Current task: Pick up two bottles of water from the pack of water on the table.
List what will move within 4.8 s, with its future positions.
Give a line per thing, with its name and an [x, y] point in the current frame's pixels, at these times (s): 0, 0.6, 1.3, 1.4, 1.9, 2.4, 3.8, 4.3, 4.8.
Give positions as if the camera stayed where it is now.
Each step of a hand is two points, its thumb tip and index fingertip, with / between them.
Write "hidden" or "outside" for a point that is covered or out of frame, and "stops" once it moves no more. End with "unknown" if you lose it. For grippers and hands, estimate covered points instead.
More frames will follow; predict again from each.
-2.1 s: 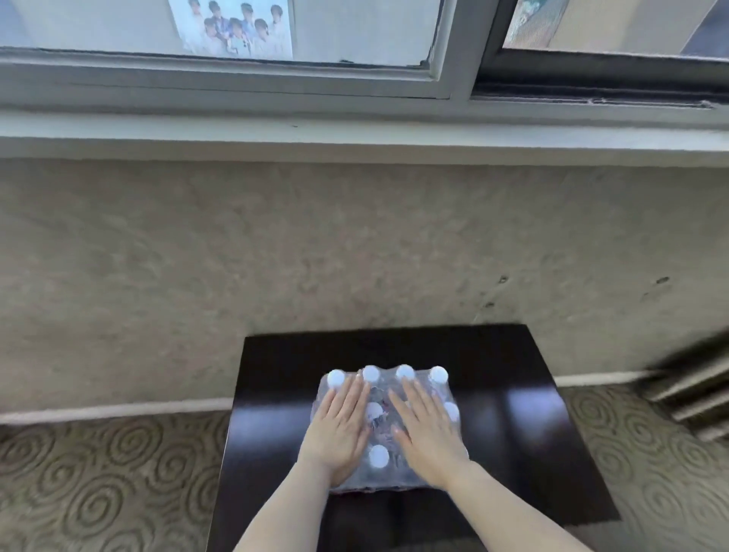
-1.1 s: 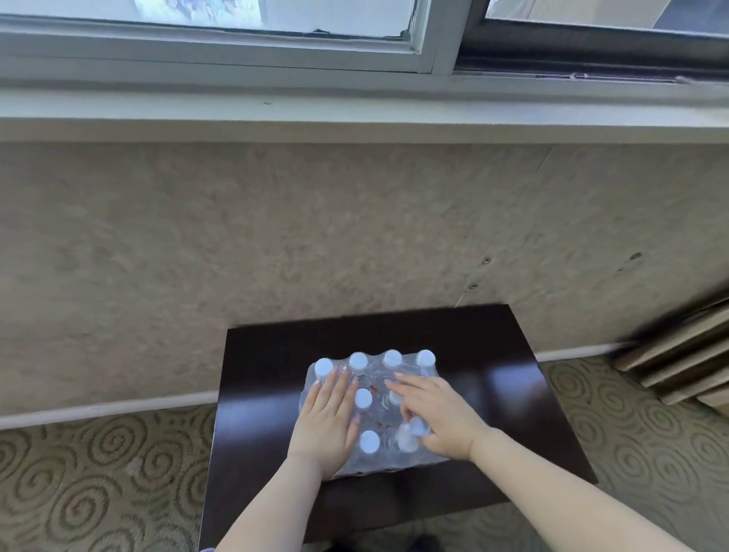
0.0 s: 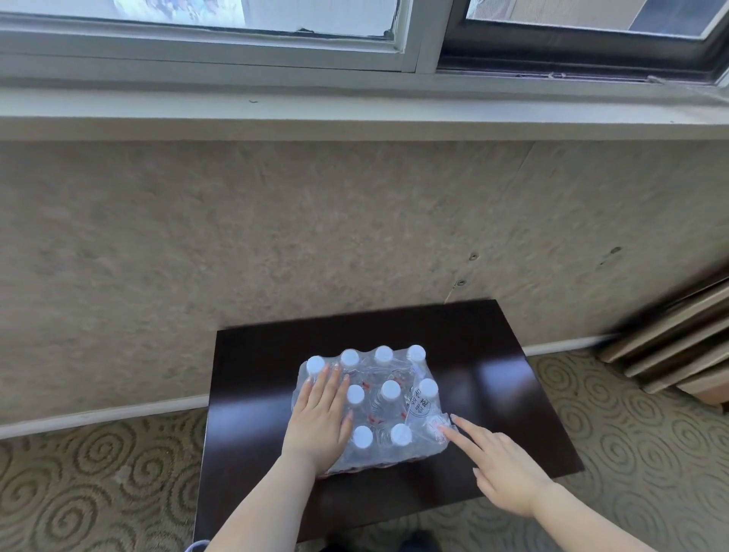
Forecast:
clear water bottle with white cap: [357, 402] [357, 402] [357, 402] [357, 402] [357, 402] [360, 392] [352, 357] [354, 355] [343, 357]
clear water bottle with white cap: [390, 398] [390, 398] [390, 398] [390, 398] [390, 398] [390, 398] [390, 398] [391, 397] [398, 368]
left hand: [348, 412]/[341, 381] [349, 419]/[350, 390] [357, 403]/[353, 375] [359, 402]/[353, 377] [363, 403]/[351, 391] [373, 375]/[370, 355] [354, 296]/[357, 298] [355, 295]/[356, 302] [334, 293]/[339, 295]
right hand: [476, 467]/[447, 420] [431, 372]/[417, 342] [399, 404]/[396, 368] [398, 404]/[396, 368] [397, 402]/[394, 368] [396, 403]/[392, 368] [381, 390]/[383, 376] [387, 398]/[389, 381] [390, 347]/[396, 335]

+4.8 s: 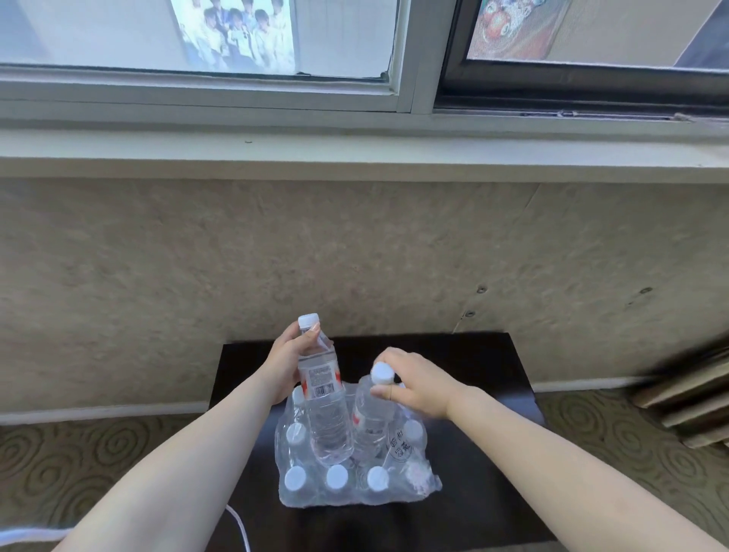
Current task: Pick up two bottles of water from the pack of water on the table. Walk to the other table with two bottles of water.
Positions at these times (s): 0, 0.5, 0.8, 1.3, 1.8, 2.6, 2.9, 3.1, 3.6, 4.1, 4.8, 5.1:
clear water bottle with white cap: [322, 393] [321, 388] [322, 388] [311, 369] [234, 484] outside outside outside hidden hidden hidden hidden
clear water bottle with white cap: [374, 412] [370, 384] [366, 387] [361, 366] [299, 429] outside outside outside outside hidden hidden hidden
left hand: [320, 326]/[325, 329] [318, 322]/[322, 333] [317, 317]/[320, 335] [305, 294]/[309, 316] [182, 393]/[196, 409] outside outside unknown
right hand: [369, 388]/[378, 375] [360, 319]/[360, 329] [349, 309]/[348, 330] [343, 284]/[345, 302] [232, 340]/[247, 361] outside outside outside unknown

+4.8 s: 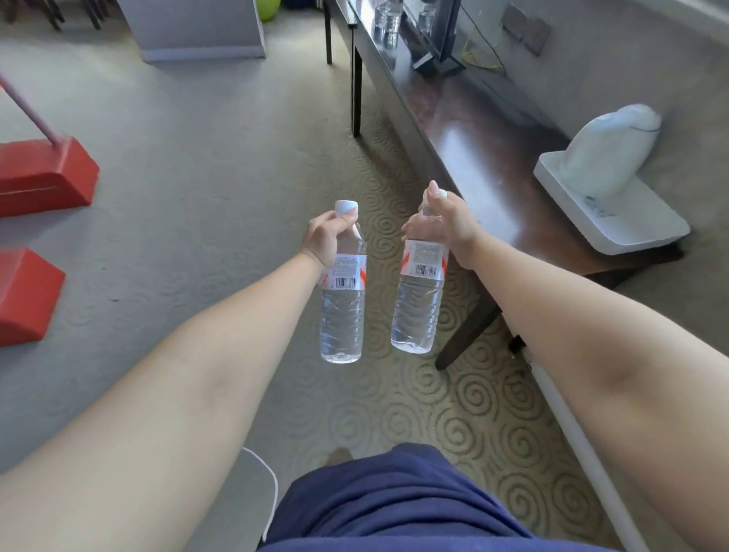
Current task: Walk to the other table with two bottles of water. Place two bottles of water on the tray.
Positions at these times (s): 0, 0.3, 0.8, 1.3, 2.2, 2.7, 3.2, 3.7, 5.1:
clear water bottle with white cap: [344, 285] [362, 238] [438, 156] [518, 133] [579, 142] [576, 136] [572, 139] [566, 155] [607, 129]
clear water bottle with white cap: [421, 275] [437, 239] [488, 167] [559, 153] [596, 153] [588, 155] [579, 165] [579, 161] [646, 151]
left hand: [358, 215]/[355, 232] [382, 178]/[377, 194] [466, 110]/[461, 123] [561, 94]/[550, 105] [614, 131]/[609, 135] [601, 134]/[604, 128] [593, 140]/[597, 136] [560, 167]/[592, 148] [600, 138]/[624, 129]
right hand: [425, 188]/[427, 216] [449, 163]/[447, 186] [510, 103]/[506, 120] [605, 96]/[593, 110] [639, 116]/[632, 141] [616, 123]/[613, 154] [590, 146]/[604, 163] [589, 138]/[601, 166] [628, 150]/[672, 145]

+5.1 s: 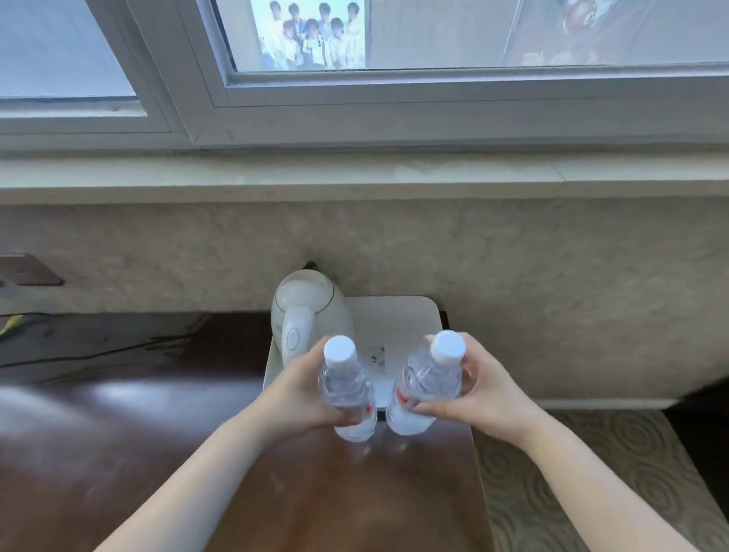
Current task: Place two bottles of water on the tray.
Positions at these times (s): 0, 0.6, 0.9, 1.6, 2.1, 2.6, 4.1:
clear water bottle with white cap: [347, 389] [386, 289] [384, 286] [381, 290] [386, 284] [383, 294] [380, 291]
clear water bottle with white cap: [426, 385] [422, 288] [420, 280] [422, 287] [419, 283] [419, 291] [415, 288]
left hand: [364, 416]/[356, 364] [395, 310]/[388, 273] [392, 306]/[383, 270] [397, 283]/[380, 262] [389, 280]/[382, 276] [399, 319]/[374, 292] [386, 311]/[377, 294]
right hand: [417, 409]/[424, 345] [412, 309]/[420, 269] [407, 302]/[417, 261] [413, 283]/[419, 260] [406, 276]/[418, 254] [408, 317]/[429, 285] [416, 320]/[419, 291]

